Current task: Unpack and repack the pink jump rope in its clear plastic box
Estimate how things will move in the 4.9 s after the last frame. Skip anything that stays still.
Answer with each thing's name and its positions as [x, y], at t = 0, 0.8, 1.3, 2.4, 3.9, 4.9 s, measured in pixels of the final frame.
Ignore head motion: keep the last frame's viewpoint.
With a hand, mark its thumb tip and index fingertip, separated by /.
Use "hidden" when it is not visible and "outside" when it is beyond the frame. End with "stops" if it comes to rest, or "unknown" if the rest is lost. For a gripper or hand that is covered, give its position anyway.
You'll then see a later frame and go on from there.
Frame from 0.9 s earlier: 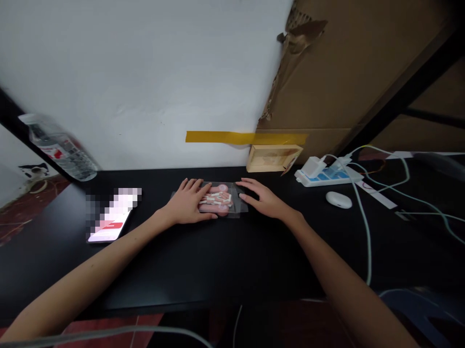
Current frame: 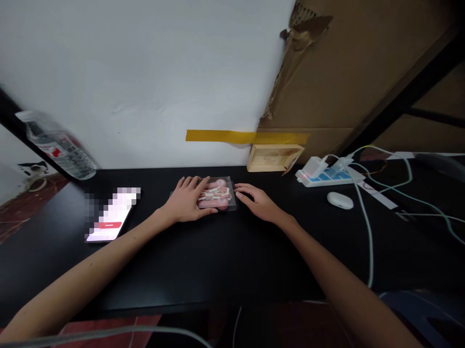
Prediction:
clear plastic box: [208, 195] [207, 193] [212, 199] [220, 198] [224, 196] [224, 196]
pink and white jump rope: [209, 195] [209, 193] [214, 197] [220, 198] [223, 195] [223, 195]
left hand: [217, 211]/[212, 178] [215, 209]/[208, 180] [212, 206]/[215, 183] [209, 196]/[205, 180] [206, 207]/[207, 185] [206, 207]/[207, 185]
right hand: [235, 194]/[231, 191] [227, 203]/[227, 185] [236, 192]/[236, 180] [232, 207]/[229, 181] [242, 213]/[237, 186] [243, 207]/[240, 187]

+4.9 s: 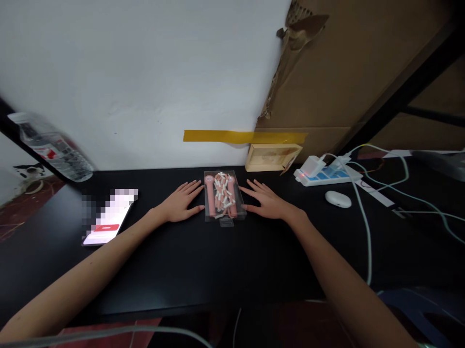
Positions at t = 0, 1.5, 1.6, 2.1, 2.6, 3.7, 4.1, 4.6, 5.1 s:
clear plastic box: [223, 196] [223, 196] [223, 196] [223, 196] [223, 196] [215, 198] [213, 202] [209, 196] [209, 195]
pink and white jump rope: [222, 195] [222, 195] [222, 195] [222, 195] [222, 195] [216, 196] [215, 201] [211, 196] [211, 196]
left hand: [204, 208]/[205, 186] [205, 207]/[204, 185] [205, 207]/[204, 185] [203, 203]/[204, 186] [211, 205]/[205, 186] [218, 213]/[206, 185] [206, 222]/[212, 187] [208, 207]/[209, 182] [208, 207]/[208, 182]
right hand: [241, 207]/[239, 187] [241, 205]/[239, 186] [241, 205]/[238, 186] [242, 204]/[238, 186] [242, 204]/[239, 186] [235, 203]/[229, 190] [231, 212]/[223, 187] [229, 213]/[223, 187] [234, 215]/[232, 184]

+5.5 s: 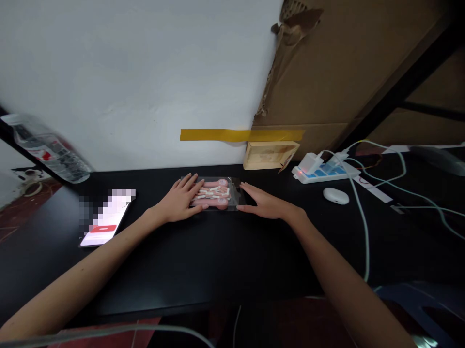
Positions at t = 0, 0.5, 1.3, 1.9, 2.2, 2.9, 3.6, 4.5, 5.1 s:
clear plastic box: [206, 194] [206, 195] [209, 195] [209, 194] [209, 194] [207, 194] [207, 191] [202, 188] [200, 172]
pink and white jump rope: [208, 194] [208, 194] [212, 196] [226, 193] [226, 194] [228, 194] [242, 189] [246, 187] [248, 187]
left hand: [206, 206]/[205, 181] [205, 206]/[204, 181] [209, 208]/[207, 183] [207, 207]/[205, 181] [205, 207]/[205, 181] [205, 207]/[205, 181] [203, 203]/[199, 179] [198, 201]/[197, 175] [181, 181]/[181, 171]
right hand: [237, 207]/[235, 183] [246, 205]/[237, 182] [232, 197]/[227, 194] [248, 194]/[247, 194] [246, 200]/[241, 174] [243, 206]/[234, 183] [252, 197]/[245, 181] [240, 195]/[234, 181] [248, 197]/[242, 178]

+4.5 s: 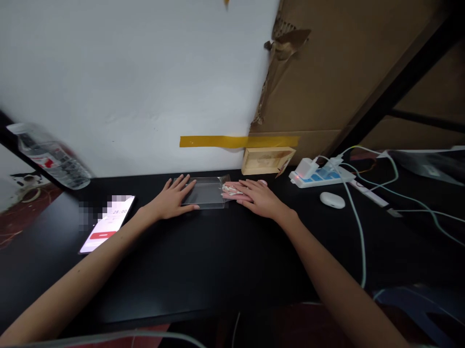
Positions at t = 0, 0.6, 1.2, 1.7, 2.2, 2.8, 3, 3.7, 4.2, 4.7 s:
clear plastic box: [201, 193] [199, 177] [208, 177] [214, 176] stops
pink and white jump rope: [244, 191] [246, 192] [232, 204] [223, 203] [223, 204] [222, 205] [222, 205] [220, 206] [214, 187] [211, 196]
left hand: [197, 206]/[196, 180] [180, 186]/[180, 176] [187, 189]/[187, 174] [208, 208]/[213, 191] [210, 215]/[213, 194] [208, 217]/[212, 196] [212, 215]/[216, 196] [218, 215]/[216, 199] [208, 198]/[211, 193] [220, 200]/[226, 201]
right hand: [239, 200]/[233, 186] [246, 202]/[240, 183] [239, 215]/[225, 197] [223, 217]/[216, 194] [228, 216]/[222, 192] [227, 218]/[222, 190] [228, 218]/[222, 190] [224, 216]/[219, 197] [216, 185]/[214, 169] [208, 168]/[194, 172]

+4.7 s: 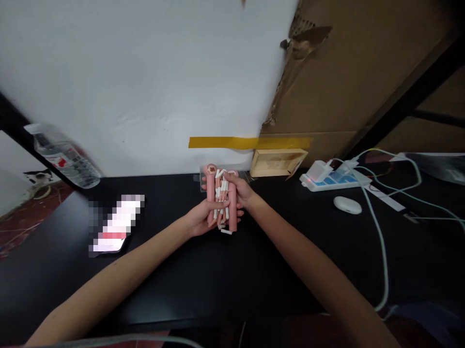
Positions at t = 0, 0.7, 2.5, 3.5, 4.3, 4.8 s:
pink and white jump rope: [222, 199] [222, 207] [223, 208] [225, 209] [221, 202] [233, 206]
left hand: [230, 204]/[237, 204] [226, 205]/[238, 211] [229, 213]/[242, 214] [227, 206]/[249, 214] [228, 204]/[234, 208] [226, 216]/[226, 200]
right hand: [218, 170]/[204, 174] [221, 174]/[205, 179] [230, 167]/[204, 183] [228, 170]/[203, 185] unknown

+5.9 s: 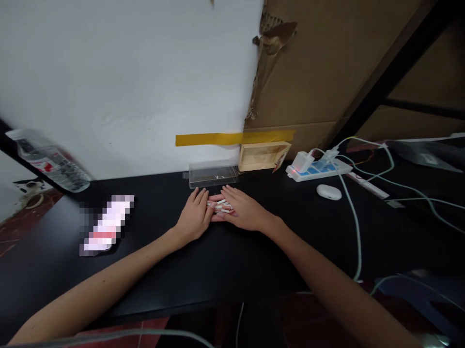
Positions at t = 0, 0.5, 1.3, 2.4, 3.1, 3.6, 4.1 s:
clear plastic box: [212, 175] [212, 175] [199, 185] [206, 199] stops
pink and white jump rope: [221, 208] [216, 210] [229, 205] [242, 194] [235, 194] [230, 196] [230, 196]
left hand: [215, 205]/[215, 193] [203, 191]/[203, 178] [188, 181]/[183, 175] [201, 215]/[203, 183] [206, 212]/[204, 182] stops
right hand: [219, 215]/[216, 193] [218, 219]/[211, 201] [234, 214]/[222, 196] [244, 207]/[240, 185] [243, 189]/[234, 182] [243, 187]/[238, 172] [251, 209]/[245, 179]

